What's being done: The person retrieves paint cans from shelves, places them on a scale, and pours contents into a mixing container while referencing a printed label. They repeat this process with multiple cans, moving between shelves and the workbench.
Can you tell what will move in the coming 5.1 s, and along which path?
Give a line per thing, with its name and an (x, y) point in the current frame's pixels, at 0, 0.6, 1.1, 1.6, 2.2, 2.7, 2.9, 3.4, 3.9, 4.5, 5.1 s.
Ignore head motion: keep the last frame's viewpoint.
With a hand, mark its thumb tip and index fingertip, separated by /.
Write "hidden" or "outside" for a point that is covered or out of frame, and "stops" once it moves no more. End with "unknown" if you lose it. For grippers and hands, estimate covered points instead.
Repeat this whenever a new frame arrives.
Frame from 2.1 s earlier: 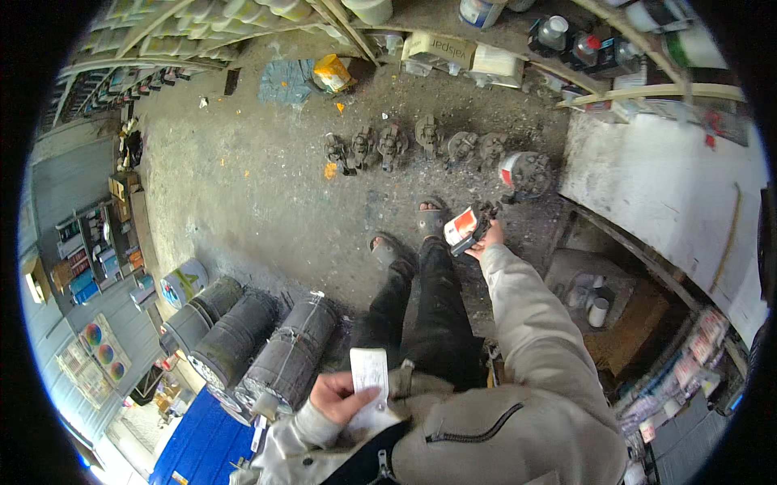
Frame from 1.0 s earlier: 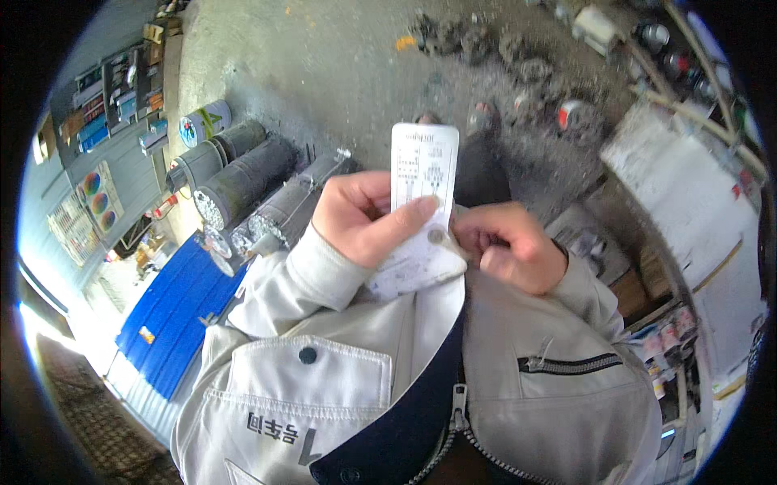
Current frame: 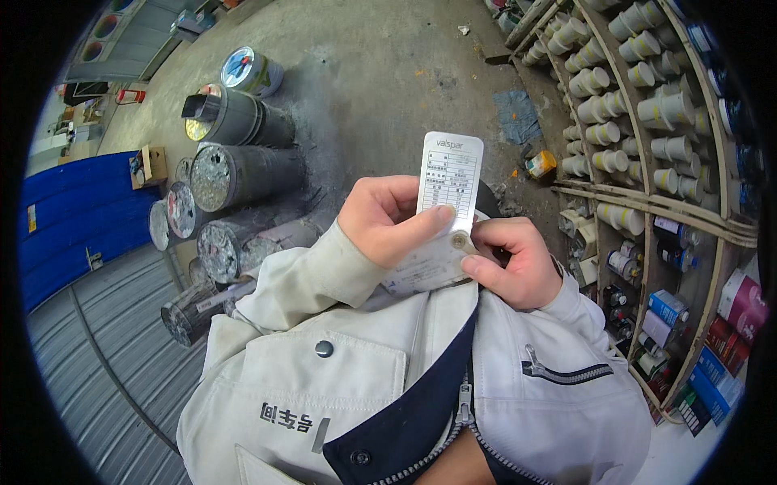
white Valspar color card deck: (442, 216) outside outside outside outside outside outside hidden hidden outside outside
teal and white Octoral paint can with pouring lid: hidden hidden outside outside outside outside outside outside outside (310, 58) (318, 102)
left hand: (448, 215)/(461, 203) outside outside outside outside outside outside unknown
right hand: (468, 263)/(483, 265) outside/(489, 1) outside outside outside outside outside outside outside (308, 88)/(310, 75) (298, 97)/(312, 89)

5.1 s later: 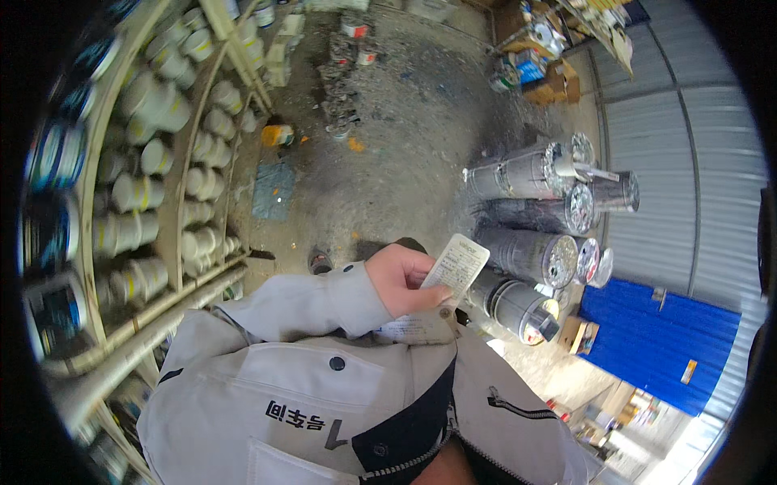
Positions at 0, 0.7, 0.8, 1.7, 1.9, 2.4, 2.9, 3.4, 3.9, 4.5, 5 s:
white Valspar color card deck: (444, 286) (546, 85) (548, 69) outside outside outside outside outside outside outside outside
teal and white Octoral paint can with pouring lid: (470, 270) (481, 220) (489, 193) outside outside outside stops
left hand: (445, 295)/(455, 284) (547, 87)/(545, 92) (547, 69)/(546, 74) outside outside outside outside outside outside outside outside
right hand: (486, 281)/(469, 285) (500, 218)/(482, 218) (506, 197)/(489, 198) outside outside outside outside outside outside outside outside

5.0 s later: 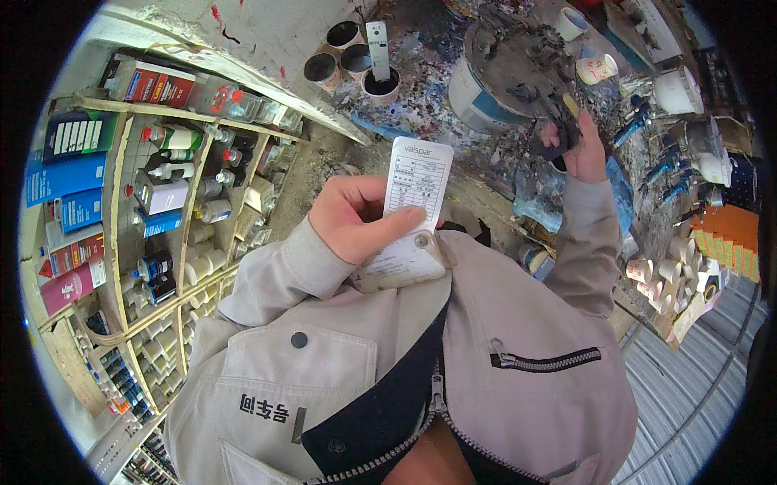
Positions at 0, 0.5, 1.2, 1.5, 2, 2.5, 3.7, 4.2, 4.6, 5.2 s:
white Valspar color card deck: (412, 212) (409, 208) (401, 206) (388, 209) (428, 196) (421, 160) (346, 132) (343, 128) (336, 127) (332, 125)
teal and white Octoral paint can with pouring lid: (501, 80) (502, 77) (491, 60) (524, 74) (568, 99) (562, 102) outside stops
left hand: (416, 217)/(429, 208) (414, 212)/(426, 203) (406, 206)/(417, 193) (393, 209)/(403, 197) (433, 204)/(439, 190) (425, 168)/(437, 157) (349, 133)/(362, 124) (344, 129)/(359, 119) (337, 128)/(352, 117) (332, 126)/(346, 115)
right hand: (583, 110)/(556, 119) (576, 123)/(550, 130) (580, 59)/(538, 62) (607, 28)/(554, 20) (644, 57)/(612, 80) (634, 43)/(629, 89) unknown

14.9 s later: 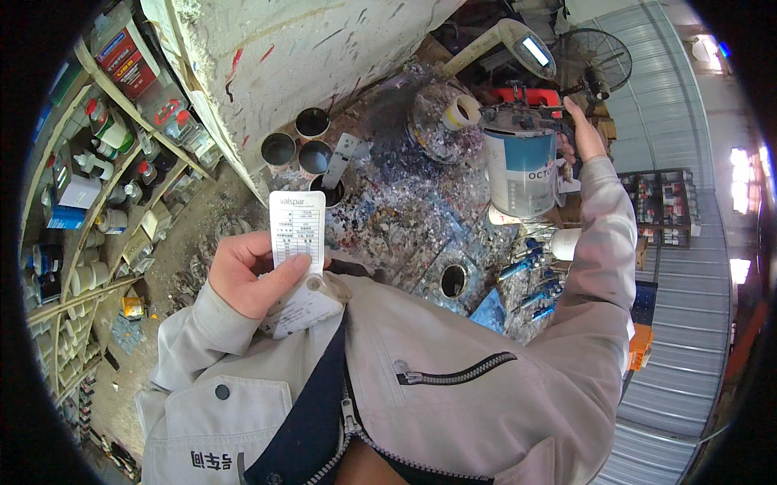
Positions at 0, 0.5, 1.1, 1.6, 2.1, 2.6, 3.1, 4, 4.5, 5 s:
white Valspar color card deck: (299, 258) (299, 259) (298, 259) (299, 261) (298, 260) (300, 260) (300, 262) (299, 263) (300, 264) (322, 304)
teal and white Octoral paint can with pouring lid: (522, 158) (521, 157) (520, 159) (520, 158) (519, 158) (520, 161) (518, 158) (519, 159) (522, 159) (515, 194)
left hand: (302, 263)/(317, 250) (303, 264)/(317, 252) (302, 262)/(316, 250) (303, 265)/(317, 253) (301, 263)/(315, 251) (302, 265)/(315, 252) (302, 268)/(315, 253) (300, 267)/(312, 256) (305, 269)/(318, 257) (325, 308)/(332, 299)
right hand: (569, 101)/(566, 137) (570, 102)/(567, 137) (566, 97)/(565, 137) (566, 98)/(566, 138) (566, 101)/(565, 138) (569, 105)/(565, 137) (566, 98)/(565, 137) (570, 101)/(564, 135) (590, 118)/(575, 148) (590, 220)/(564, 208)

